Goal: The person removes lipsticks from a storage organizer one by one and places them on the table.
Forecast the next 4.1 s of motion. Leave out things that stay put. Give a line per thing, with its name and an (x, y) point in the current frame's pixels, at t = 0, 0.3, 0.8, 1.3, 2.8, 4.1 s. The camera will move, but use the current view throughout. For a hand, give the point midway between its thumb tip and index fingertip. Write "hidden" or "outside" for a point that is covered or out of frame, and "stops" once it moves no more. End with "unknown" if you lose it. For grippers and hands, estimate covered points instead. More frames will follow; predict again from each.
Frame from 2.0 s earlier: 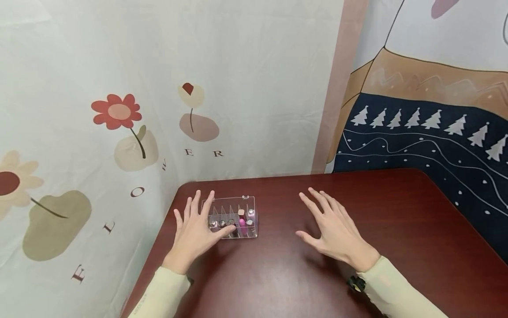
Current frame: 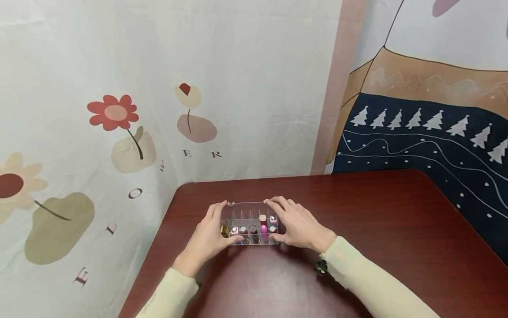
clear plastic lipstick organizer: (250, 223) (254, 225) (264, 225) (275, 226) (294, 227) (294, 228)
brown lipstick with square rose-gold cap: (263, 220) (267, 220) (278, 222) (289, 222) (307, 223) (307, 224)
pink and blue gradient lipstick: (273, 221) (278, 221) (288, 221) (300, 223) (319, 224) (319, 224)
dark lipstick with round silver top: (272, 231) (278, 232) (288, 232) (301, 233) (320, 234) hidden
left hand: (228, 220) (231, 221) (240, 222) (251, 224) (268, 223) (268, 224)
right hand: (260, 219) (265, 220) (276, 221) (289, 222) (307, 224) (300, 221)

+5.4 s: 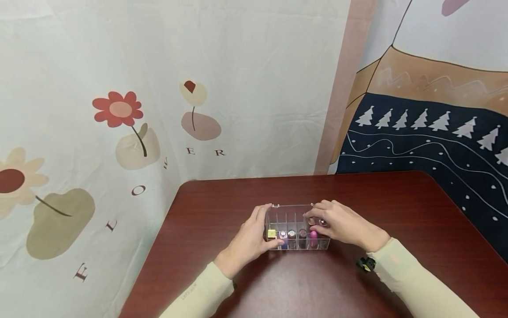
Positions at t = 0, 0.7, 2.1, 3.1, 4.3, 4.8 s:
brown lipstick with square rose-gold cap: (311, 223) (312, 223) (314, 220) (324, 205) (339, 203) (337, 207)
right hand: (302, 224) (303, 224) (305, 219) (317, 203) (331, 201) (328, 204)

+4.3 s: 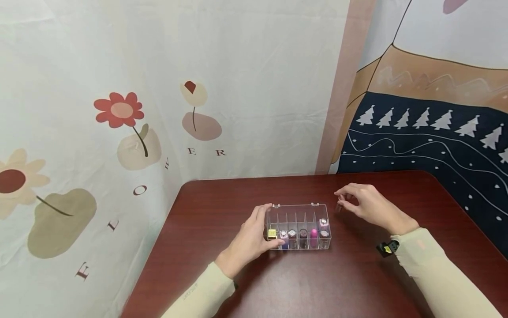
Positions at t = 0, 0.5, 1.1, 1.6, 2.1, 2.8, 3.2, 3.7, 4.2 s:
right hand: (331, 200) (328, 204) (329, 203) (329, 201) (324, 208) (315, 221) (315, 223) stops

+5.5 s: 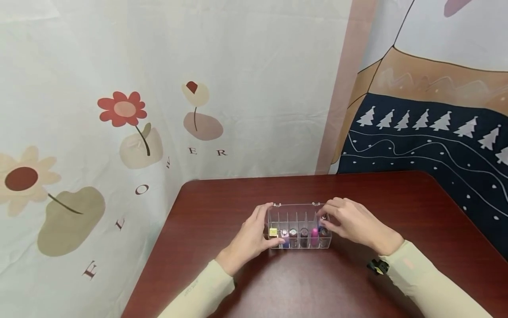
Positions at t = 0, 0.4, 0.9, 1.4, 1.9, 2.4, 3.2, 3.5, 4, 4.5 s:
pink and blue gradient lipstick: (322, 222) (323, 220) (325, 215) (331, 204) (343, 198) (353, 194) (355, 196) (354, 199) (351, 203) (348, 206)
right hand: (314, 221) (315, 219) (318, 212) (326, 201) (340, 194) (350, 190) (351, 194) (349, 196) (345, 200) (343, 203)

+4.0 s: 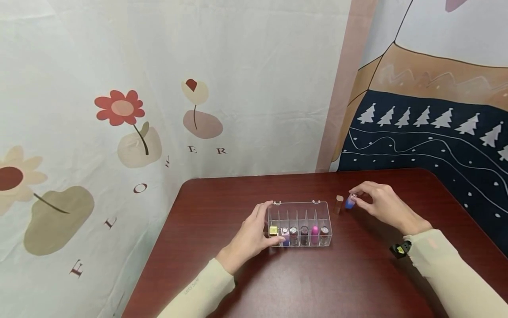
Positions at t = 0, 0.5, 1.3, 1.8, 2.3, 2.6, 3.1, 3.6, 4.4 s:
right hand: (345, 198) (343, 201) (342, 202) (342, 201) (342, 200) (341, 200) (334, 205) (324, 220) (315, 231)

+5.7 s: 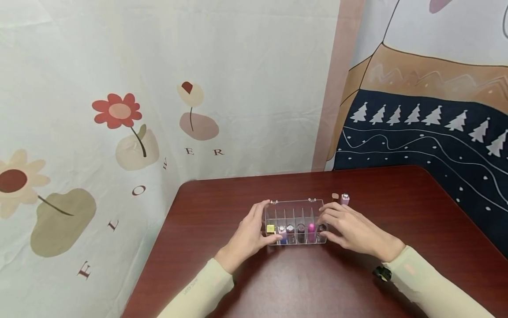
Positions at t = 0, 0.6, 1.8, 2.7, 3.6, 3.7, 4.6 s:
dark lipstick with round silver top: (321, 230) (321, 229) (322, 227) (323, 220) (329, 211) (330, 210) (347, 198)
right hand: (313, 231) (313, 231) (313, 226) (316, 219) (325, 209) (326, 208) (340, 195)

